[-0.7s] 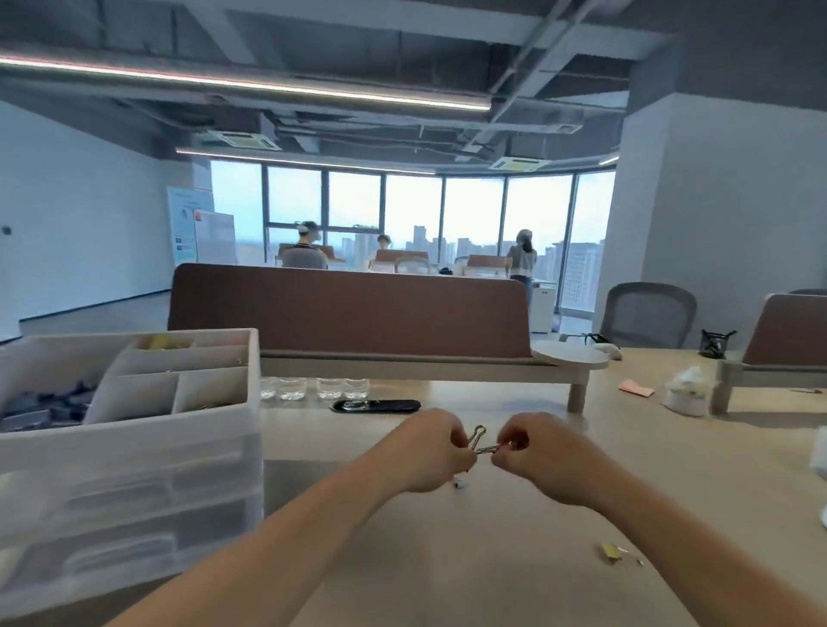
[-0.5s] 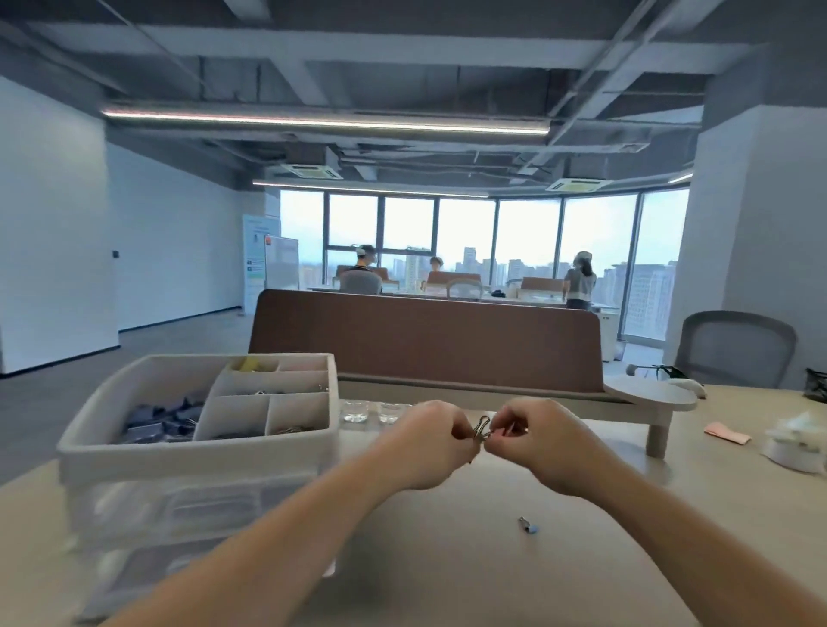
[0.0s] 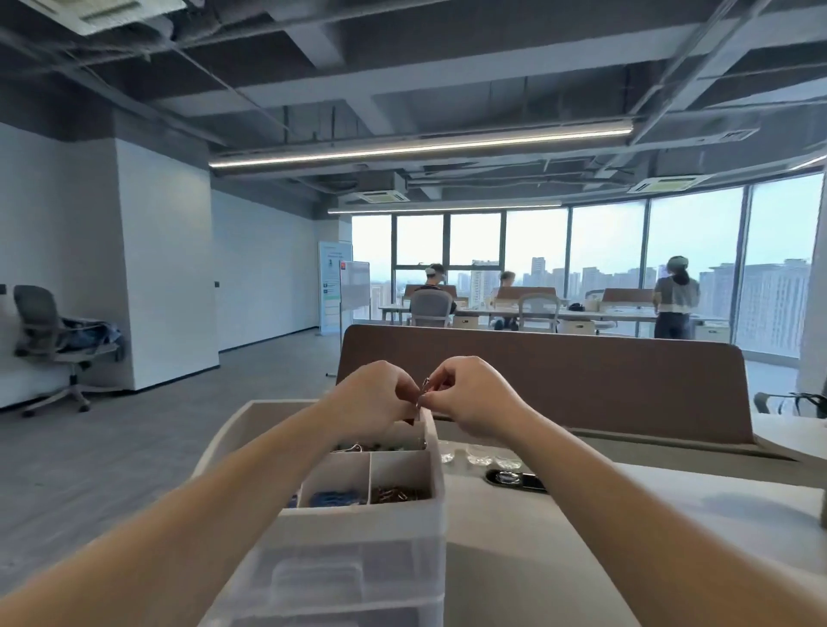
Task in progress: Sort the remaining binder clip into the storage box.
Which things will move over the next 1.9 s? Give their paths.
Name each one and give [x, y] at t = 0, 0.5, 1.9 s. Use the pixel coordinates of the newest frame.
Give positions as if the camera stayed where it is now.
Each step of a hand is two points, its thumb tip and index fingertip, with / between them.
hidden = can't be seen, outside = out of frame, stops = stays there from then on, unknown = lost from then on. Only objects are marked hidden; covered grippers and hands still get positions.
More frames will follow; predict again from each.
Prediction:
pink binder clip with metal handles: [423, 392] [388, 397] hidden
left hand: [420, 407]/[423, 407] [386, 395]/[388, 397] outside
right hand: [415, 397]/[425, 395] [398, 400]/[409, 406] outside

